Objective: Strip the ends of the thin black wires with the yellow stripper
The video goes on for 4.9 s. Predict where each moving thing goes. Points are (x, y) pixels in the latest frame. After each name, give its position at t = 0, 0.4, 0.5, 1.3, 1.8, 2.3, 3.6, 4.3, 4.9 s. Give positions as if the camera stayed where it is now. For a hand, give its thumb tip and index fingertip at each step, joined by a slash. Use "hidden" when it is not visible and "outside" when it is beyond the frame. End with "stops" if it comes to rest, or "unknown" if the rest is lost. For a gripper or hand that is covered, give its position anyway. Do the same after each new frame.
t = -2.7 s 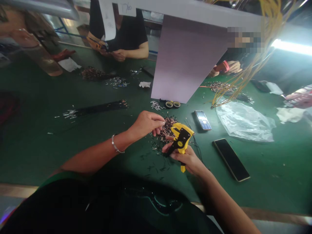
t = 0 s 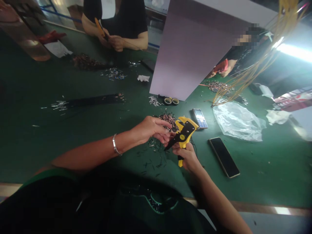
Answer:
yellow and black wire stripper: (182, 136) (184, 136) (183, 137) (173, 139) (181, 139) (184, 140) (176, 144) stops
thin black wire: (170, 133) (170, 133) (171, 133) (163, 133) (176, 139) (176, 141) (167, 138) (167, 137) (170, 137)
left hand: (170, 133)/(173, 129) (171, 136)/(174, 130) (171, 136)/(175, 131) (168, 144)/(175, 139) (177, 142)/(178, 139) (178, 143)/(180, 142) (172, 144)/(178, 141) (174, 145)/(175, 146) (177, 145)/(176, 146)
right hand: (174, 152)/(170, 137) (174, 150)/(170, 135) (175, 149)/(171, 137) (177, 148)/(178, 131) (176, 150)/(172, 140) (173, 148)/(171, 144) (177, 149)/(179, 136) (178, 149)/(178, 140) (176, 149)/(176, 144)

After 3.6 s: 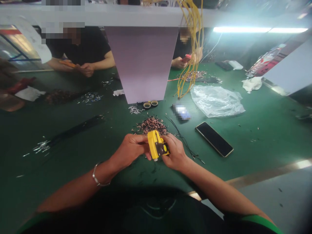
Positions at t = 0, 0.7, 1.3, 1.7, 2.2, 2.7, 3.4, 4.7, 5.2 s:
yellow and black wire stripper: (159, 146) (159, 145) (159, 145) (166, 136) (176, 129) (179, 129) (167, 136) (163, 140) (162, 142)
thin black wire: (147, 144) (146, 144) (148, 143) (152, 137) (154, 141) (156, 140) (147, 134) stops
left hand: (153, 148)/(159, 143) (154, 149)/(156, 148) (156, 148)/(156, 148) (151, 138)/(152, 136) (153, 143)/(154, 139) (156, 140)/(155, 143) (148, 134)/(148, 136) (147, 133)/(147, 134) (146, 134)/(147, 134)
right hand: (162, 150)/(158, 138) (164, 150)/(160, 142) (163, 150)/(160, 146) (158, 148)/(157, 142) (166, 144)/(163, 133) (168, 145)/(164, 133) (162, 153)/(157, 142) (162, 158)/(153, 147) (160, 158)/(153, 147)

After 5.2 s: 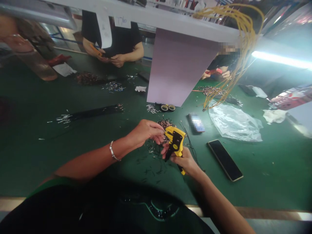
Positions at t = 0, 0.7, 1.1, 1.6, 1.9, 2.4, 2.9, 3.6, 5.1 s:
yellow and black wire stripper: (175, 146) (176, 144) (177, 144) (177, 146) (176, 146) (177, 148) (178, 149) (174, 151) (188, 143)
thin black wire: (164, 132) (163, 131) (162, 130) (163, 133) (162, 133) (162, 134) (164, 135) (162, 136) (171, 147)
left hand: (166, 133)/(165, 133) (165, 133)/(164, 133) (164, 132)/(163, 132) (165, 135)/(164, 135) (164, 136)/(163, 134) (164, 137)/(163, 134) (164, 136)/(164, 134) (164, 137)/(164, 135) (169, 147)/(171, 153)
right hand: (171, 160)/(165, 147) (171, 161)/(164, 145) (175, 162)/(165, 146) (174, 163)/(165, 149) (171, 164)/(164, 151) (169, 162)/(165, 154) (168, 161)/(166, 157) (164, 159)/(166, 159) (174, 150)/(174, 147)

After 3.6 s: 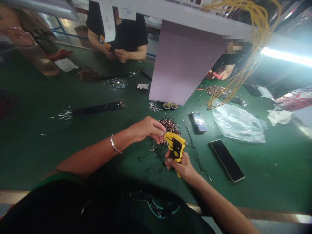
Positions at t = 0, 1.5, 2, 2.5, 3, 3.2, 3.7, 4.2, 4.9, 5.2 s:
yellow and black wire stripper: (176, 150) (191, 142) (191, 141) (183, 139) (186, 139) (191, 139) (189, 141) (187, 142) stops
thin black wire: (164, 135) (173, 146) (172, 144) (170, 135) (172, 140) (174, 143) (174, 147) (172, 149) (172, 150) (170, 146)
left hand: (166, 136)/(166, 134) (171, 146)/(172, 152) (171, 144)/(172, 148) (171, 135)/(169, 134) (173, 142)/(172, 140) (174, 146)/(174, 146) (174, 149)/(174, 149) (172, 151)/(172, 152) (172, 154)/(172, 154) (170, 147)/(169, 147)
right hand: (166, 158)/(167, 158) (177, 149)/(176, 146) (177, 149)/(178, 146) (174, 151)/(175, 141) (174, 148)/(175, 139) (178, 146)/(178, 140) (176, 149)/(177, 147) (175, 151)/(176, 148) stops

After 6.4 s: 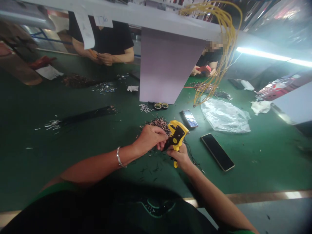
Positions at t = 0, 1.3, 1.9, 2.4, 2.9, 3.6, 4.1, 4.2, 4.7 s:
yellow and black wire stripper: (175, 140) (170, 144) (177, 141) (170, 141) (169, 147) (169, 148) (169, 145) (169, 145) (166, 144)
thin black wire: (168, 137) (162, 138) (168, 136) (165, 140) (161, 140) (162, 141) (162, 141) (163, 140) (160, 140)
left hand: (169, 137)/(168, 140) (169, 143)/(171, 139) (165, 138)/(166, 141) (167, 142)/(168, 143) (172, 148)/(175, 144) stops
right hand: (167, 152)/(166, 147) (171, 151)/(170, 138) (168, 154)/(167, 146) (169, 152)/(167, 142) (170, 151)/(170, 140) (170, 152)/(170, 146) stops

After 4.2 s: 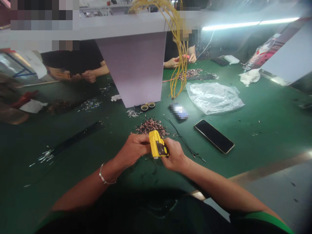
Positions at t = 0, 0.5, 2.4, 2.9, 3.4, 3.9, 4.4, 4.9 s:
yellow and black wire stripper: (159, 146) (156, 146) (165, 137) (164, 139) (155, 145) (152, 172) (150, 170) (151, 169)
thin black wire: (149, 144) (145, 144) (72, 141) hidden hidden hidden hidden hidden
thin black wire: hidden hidden hidden hidden hidden (188, 147) (189, 146) (174, 116)
left hand: (158, 149)/(160, 144) (158, 150)/(159, 145) (100, 128)/(104, 127) (95, 139)/(98, 141) unknown
right hand: (162, 152)/(160, 148) (162, 153)/(159, 148) (158, 149)/(157, 143) (157, 152)/(156, 145) (154, 161)/(153, 154) (156, 174)/(150, 163) (154, 175)/(148, 164) (156, 173)/(149, 164)

